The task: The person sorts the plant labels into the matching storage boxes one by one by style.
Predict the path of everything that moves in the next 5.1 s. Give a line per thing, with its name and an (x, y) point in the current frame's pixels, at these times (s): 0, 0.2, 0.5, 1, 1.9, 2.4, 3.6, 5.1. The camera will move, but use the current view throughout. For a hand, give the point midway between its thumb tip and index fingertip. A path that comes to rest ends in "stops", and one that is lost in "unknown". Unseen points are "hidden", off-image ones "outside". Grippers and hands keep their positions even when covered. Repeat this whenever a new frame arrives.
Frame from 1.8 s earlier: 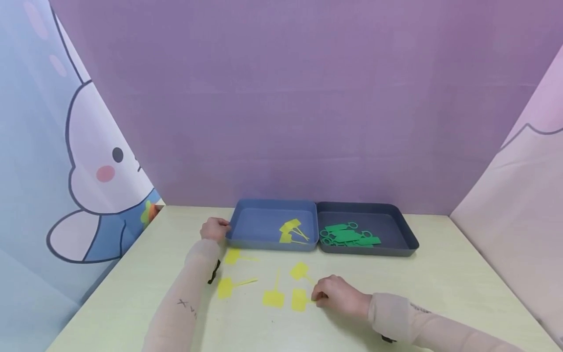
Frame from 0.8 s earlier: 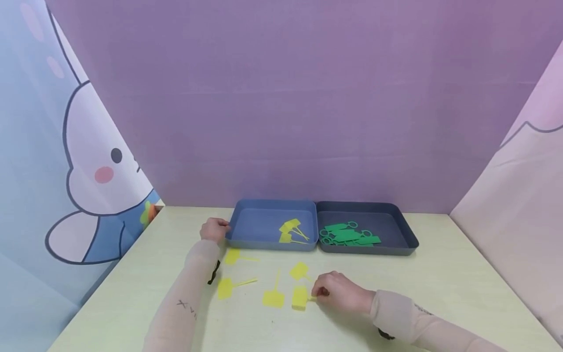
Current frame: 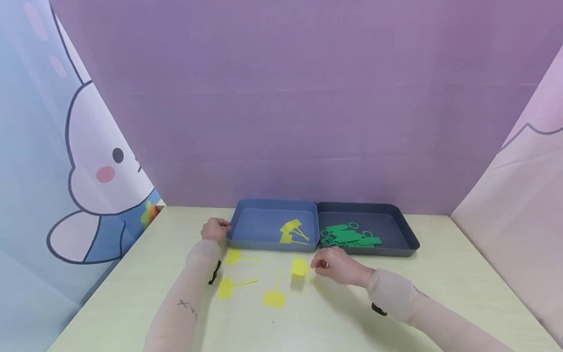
yellow T-shaped plant label: (299, 267) (298, 257) (295, 247) (290, 233) (281, 226) (278, 233) (277, 238) (279, 239)
right hand: (312, 270) (310, 261) (306, 252) (300, 239) (289, 232) (286, 237) (285, 241) (286, 237)

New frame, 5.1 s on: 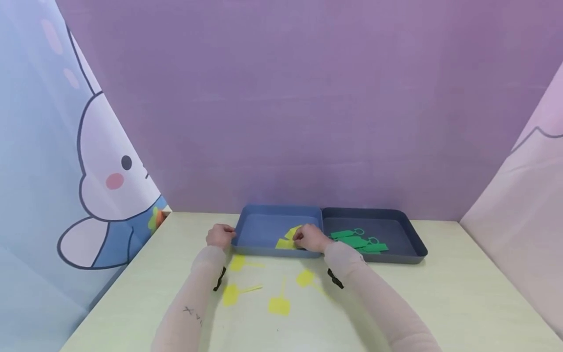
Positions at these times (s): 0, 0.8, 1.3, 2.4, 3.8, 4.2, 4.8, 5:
yellow T-shaped plant label: (305, 279) (305, 279) (305, 279) (305, 279) (303, 279) (301, 267) (299, 240) (296, 234)
right hand: (291, 242) (307, 253) (315, 280) (317, 288) (317, 286) (315, 275) (311, 250) (309, 244)

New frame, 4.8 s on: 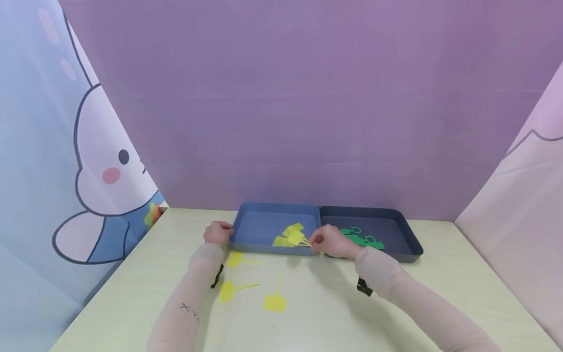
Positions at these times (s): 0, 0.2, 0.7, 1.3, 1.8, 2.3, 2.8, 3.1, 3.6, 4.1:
yellow T-shaped plant label: (296, 238) (294, 232) (288, 224) (282, 229) stops
right hand: (308, 248) (306, 241) (298, 233) (292, 236) (290, 238) (289, 239) (291, 239) (290, 238) (289, 235) (285, 238)

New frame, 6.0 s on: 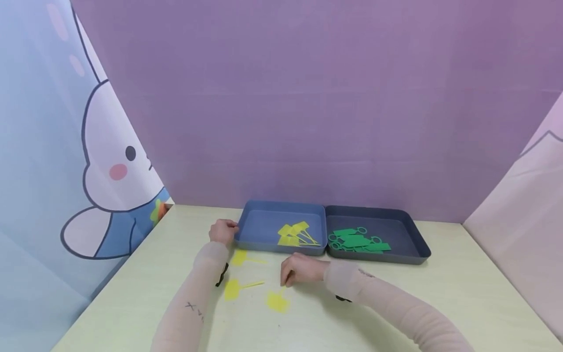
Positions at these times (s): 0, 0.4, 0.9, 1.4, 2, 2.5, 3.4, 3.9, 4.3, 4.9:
yellow T-shaped plant label: (278, 301) (271, 297) (271, 289) (273, 287) (277, 268) (280, 239) (279, 232) (277, 235) stops
right hand: (280, 287) (282, 288) (286, 286) (289, 285) (291, 268) (294, 243) (291, 235) (288, 239) (287, 242) (286, 243)

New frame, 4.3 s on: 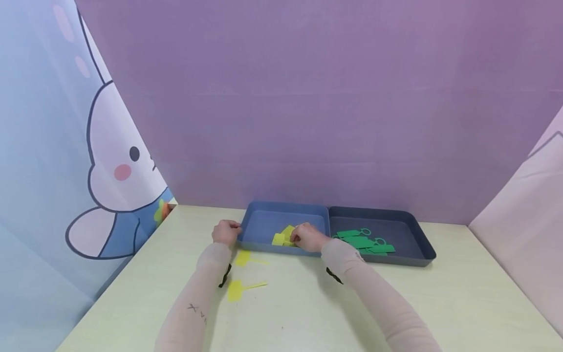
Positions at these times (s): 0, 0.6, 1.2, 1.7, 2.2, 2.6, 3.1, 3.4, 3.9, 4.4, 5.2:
right hand: (290, 243) (290, 244) (290, 245) (290, 246) (290, 246) (291, 246) (290, 245) (289, 245) (284, 241) (275, 252) (255, 279)

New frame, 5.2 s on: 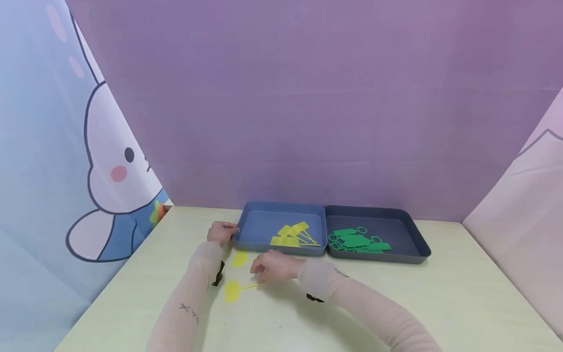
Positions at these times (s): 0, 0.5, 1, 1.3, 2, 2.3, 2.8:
yellow T-shaped plant label: (232, 290) (232, 290) (232, 290) (233, 291) (236, 290) (240, 285) (248, 278)
right hand: (252, 278) (249, 286) (247, 289) (247, 289) (250, 286) (254, 282) (262, 274)

